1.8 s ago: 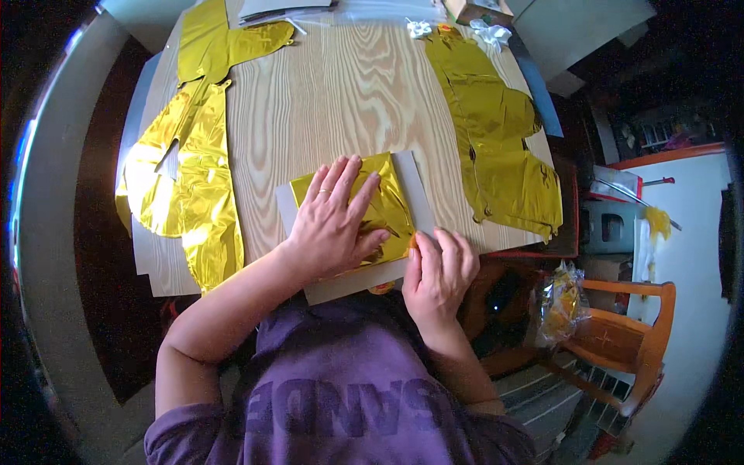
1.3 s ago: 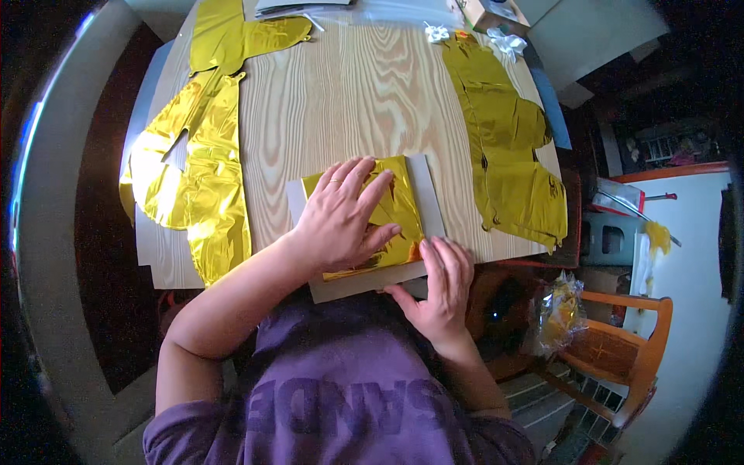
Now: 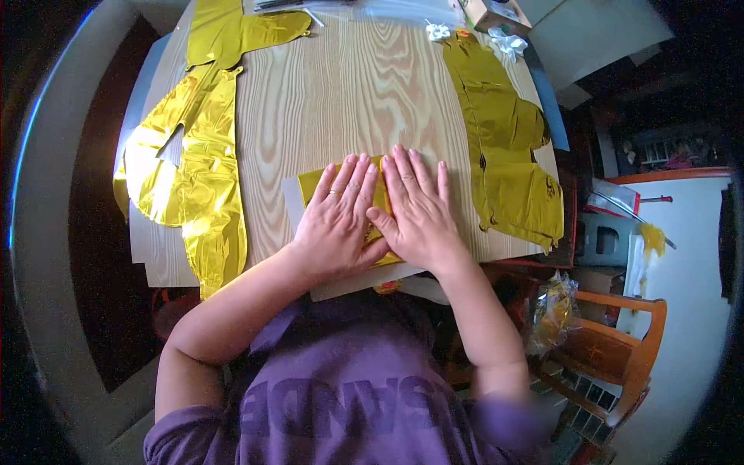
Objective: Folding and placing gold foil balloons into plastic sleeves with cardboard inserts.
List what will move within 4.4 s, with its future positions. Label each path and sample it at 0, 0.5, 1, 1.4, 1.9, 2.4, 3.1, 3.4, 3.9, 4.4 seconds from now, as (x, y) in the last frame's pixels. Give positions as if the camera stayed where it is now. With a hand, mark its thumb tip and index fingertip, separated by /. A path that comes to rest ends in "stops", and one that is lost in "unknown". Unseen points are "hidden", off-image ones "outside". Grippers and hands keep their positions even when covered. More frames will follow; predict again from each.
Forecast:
left hand: (387, 237)/(372, 167) (372, 232)/(369, 168) (370, 226)/(365, 164) (366, 238)/(370, 168) (345, 316)/(375, 251) (342, 330)/(352, 270) (430, 250)/(396, 168) (406, 230)/(342, 171) (340, 235)/(276, 186) (368, 245)/(318, 185)
right hand: (369, 210)/(393, 156) (360, 241)/(374, 170) (374, 209)/(386, 156) (366, 206)/(375, 157) (366, 206)/(376, 157) (365, 208)/(377, 157) (373, 204)/(377, 157) (369, 211)/(376, 158) stops

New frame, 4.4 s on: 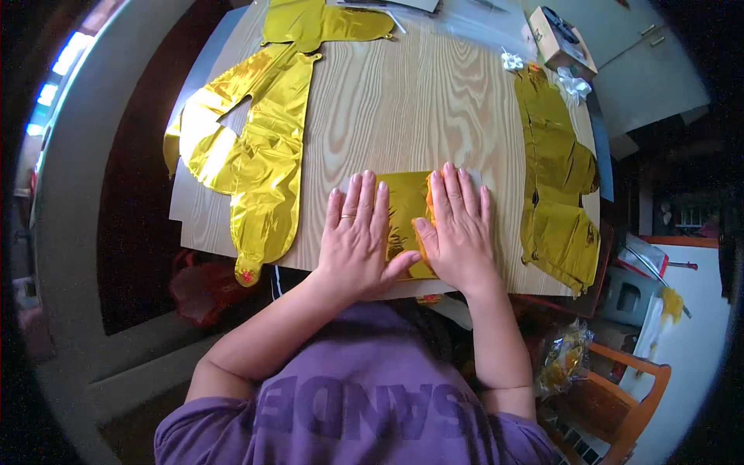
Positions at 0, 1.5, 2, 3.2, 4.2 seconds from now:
folded gold foil balloon: (409, 226) (419, 228) (424, 232) (415, 249) (409, 242)
grey-white cardboard insert: (410, 232) (417, 236) (420, 241) (419, 258) (420, 255)
left hand: (415, 255)/(379, 186) (410, 222)/(423, 179) (422, 253)/(429, 191) (454, 230)/(449, 184) (458, 191)/(428, 185)
right hand: (421, 221)/(440, 173) (471, 274)/(482, 256) (482, 296)/(495, 294) (454, 299)/(455, 294) (449, 292)/(452, 293)

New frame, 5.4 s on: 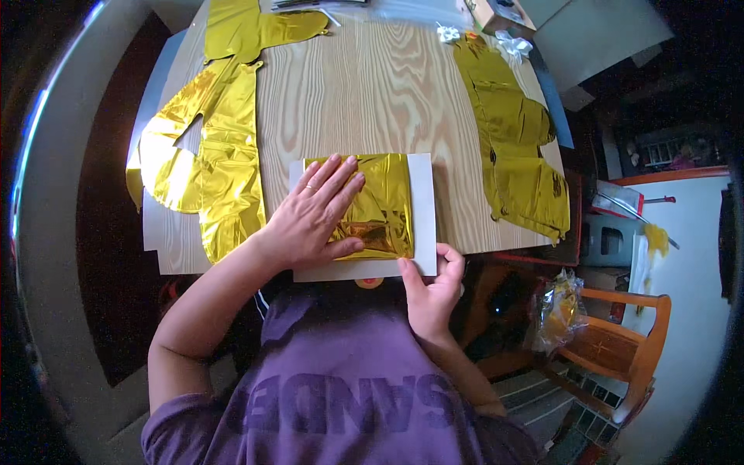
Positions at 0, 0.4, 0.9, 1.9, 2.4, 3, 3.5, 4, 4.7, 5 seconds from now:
folded gold foil balloon: (359, 208) (359, 208) (378, 197) (382, 195) (380, 192) (381, 194) (385, 189) (383, 187) (390, 171) (380, 178)
grey-white cardboard insert: (363, 217) (379, 208) (379, 208) (379, 208) (379, 208) (379, 208) (379, 208) (379, 208) (519, 319) (481, 75)
left hand: (359, 242)/(358, 174) (360, 243)/(355, 174) (356, 230)/(317, 166) (408, 210)/(376, 145) (326, 181)/(307, 136) (362, 249)/(353, 179) (345, 245)/(362, 217) (332, 199)/(350, 185) (336, 171)/(352, 157) (330, 197)/(350, 178)
right hand: (404, 257)/(430, 248) (373, 206)/(390, 159) (378, 197)/(400, 145) (386, 192)/(415, 141) (397, 180)/(414, 138) (398, 194)/(415, 146) (409, 188)/(417, 146) (450, 248)/(455, 216) (582, 274)/(582, 262) (563, 156)/(557, 139)

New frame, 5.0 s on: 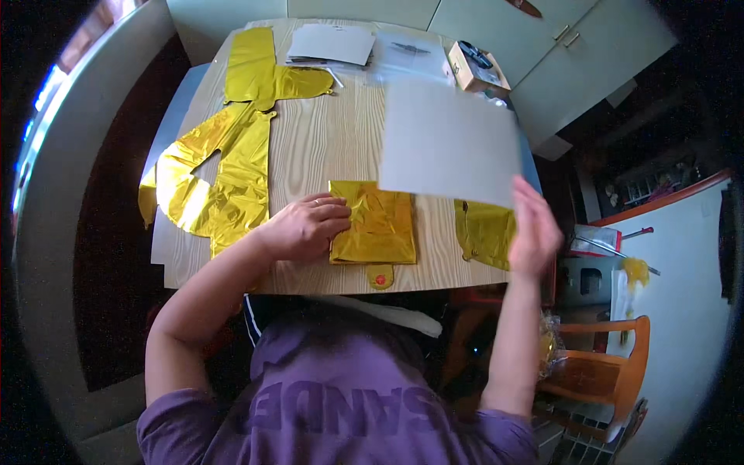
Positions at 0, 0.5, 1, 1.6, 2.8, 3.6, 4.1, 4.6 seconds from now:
folded gold foil balloon: (372, 223) (372, 222) (375, 231) (372, 232) (404, 225) (383, 238) (384, 228) (396, 233)
grey-white cardboard insert: (451, 142) (370, 144) (382, 200) (392, 225) stops
left hand: (329, 237)/(347, 222) (356, 276)/(358, 246) (354, 278)/(359, 246) (350, 266)/(334, 191) (328, 219)/(329, 177) (343, 206)/(347, 181) (355, 198)/(353, 185) (355, 210)/(348, 183)
right hand: (523, 201)/(518, 188) (418, 171)/(421, 153) (429, 250)/(430, 250) (404, 200)/(410, 189) (433, 182)/(431, 191) (407, 197)/(407, 205) (413, 188)/(410, 192) (418, 190)/(421, 187)

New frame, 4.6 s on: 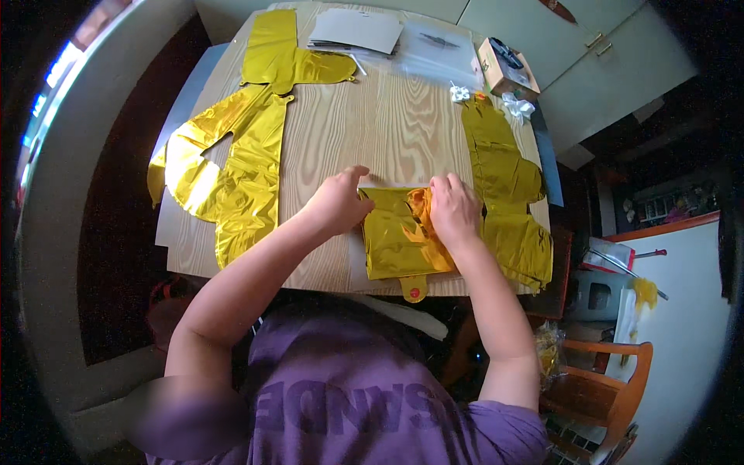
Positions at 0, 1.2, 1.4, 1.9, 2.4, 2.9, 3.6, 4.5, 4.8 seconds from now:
left hand: (367, 204)/(362, 176) (383, 281)/(406, 233) (376, 271)/(394, 250) (377, 262)/(397, 245) (358, 270)/(378, 245) (398, 252)/(390, 194) (373, 221)/(377, 183) (388, 243)/(384, 193) (382, 246)/(380, 195)
right hand: (435, 188)/(437, 185) (409, 227)/(423, 186) (408, 225)/(423, 185) (410, 224)/(422, 185) (408, 226)/(421, 186) (410, 229)/(422, 188) (412, 229)/(425, 190) (450, 224)/(459, 197) (414, 236)/(433, 198)

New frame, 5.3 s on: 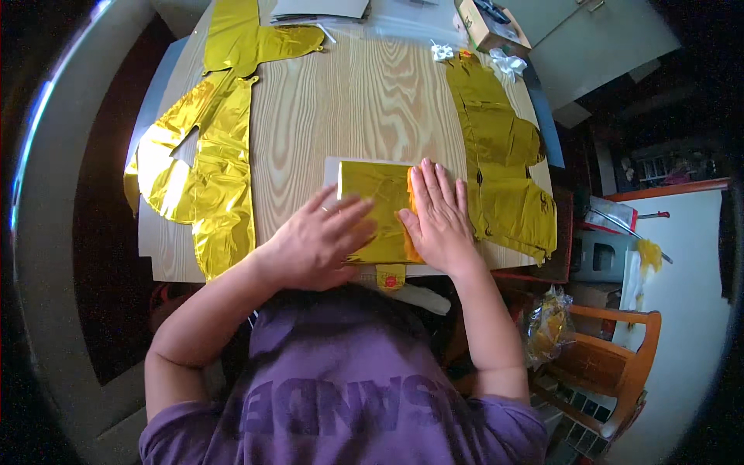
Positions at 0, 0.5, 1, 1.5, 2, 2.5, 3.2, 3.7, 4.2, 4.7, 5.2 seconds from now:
folded gold foil balloon: (385, 213) (383, 214) (387, 212) (385, 213) (385, 215) (387, 201) (392, 197) (401, 180) (396, 200) (384, 221) (389, 218)
small white ribbon bundle: hidden hidden hidden hidden (420, 94) (427, 302) (387, 200) hidden hidden hidden hidden
left hand: (356, 263)/(369, 220) (346, 250)/(366, 227) (349, 261)/(367, 238) (350, 263)/(367, 233) (350, 262)/(367, 234) (347, 228)/(366, 209) (361, 191)/(372, 174) (361, 190)/(373, 174) (362, 235)/(378, 215) (340, 271)/(345, 176) (386, 260)/(376, 180)
right hand: (404, 211)/(420, 166) (400, 210)/(414, 166) (401, 212)/(416, 167) (434, 124)/(438, 113) (422, 100)/(427, 102) (436, 306)/(443, 302) (408, 263)/(403, 253) (416, 181)/(434, 166) (474, 191)/(477, 173) (400, 214)/(414, 172) (403, 210)/(416, 166)

